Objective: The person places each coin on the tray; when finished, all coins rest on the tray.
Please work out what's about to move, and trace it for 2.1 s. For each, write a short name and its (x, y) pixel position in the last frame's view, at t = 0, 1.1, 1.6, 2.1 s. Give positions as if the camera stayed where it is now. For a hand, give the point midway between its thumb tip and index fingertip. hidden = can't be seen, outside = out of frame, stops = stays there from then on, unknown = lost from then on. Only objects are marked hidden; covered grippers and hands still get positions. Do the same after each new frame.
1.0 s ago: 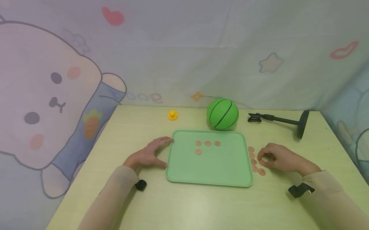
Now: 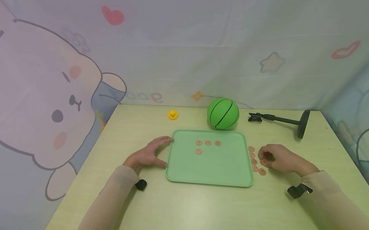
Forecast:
copper coin: (264, 162) (264, 162) (265, 162) (259, 156)

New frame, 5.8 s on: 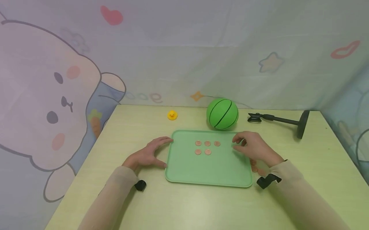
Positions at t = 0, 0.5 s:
right hand: (229, 143) (246, 144)

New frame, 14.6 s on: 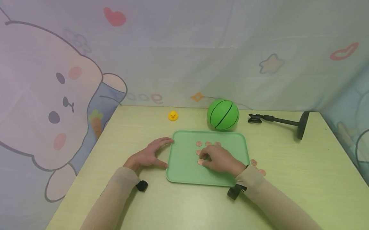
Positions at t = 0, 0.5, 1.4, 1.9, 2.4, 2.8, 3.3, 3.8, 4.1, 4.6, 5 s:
right hand: (198, 160) (197, 160) (229, 150) (246, 152) (246, 157) stops

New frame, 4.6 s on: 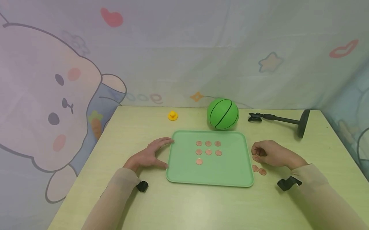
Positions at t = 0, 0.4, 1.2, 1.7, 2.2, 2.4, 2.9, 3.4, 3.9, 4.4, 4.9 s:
copper coin: (255, 158) (256, 157) (256, 158) (257, 159) (257, 158) (255, 156) (238, 154) (219, 159) (212, 162) stops
right hand: (249, 155) (248, 155) (249, 156) (250, 157) (249, 157) (247, 154) (232, 153) (215, 157) (209, 160) (207, 159) (206, 159)

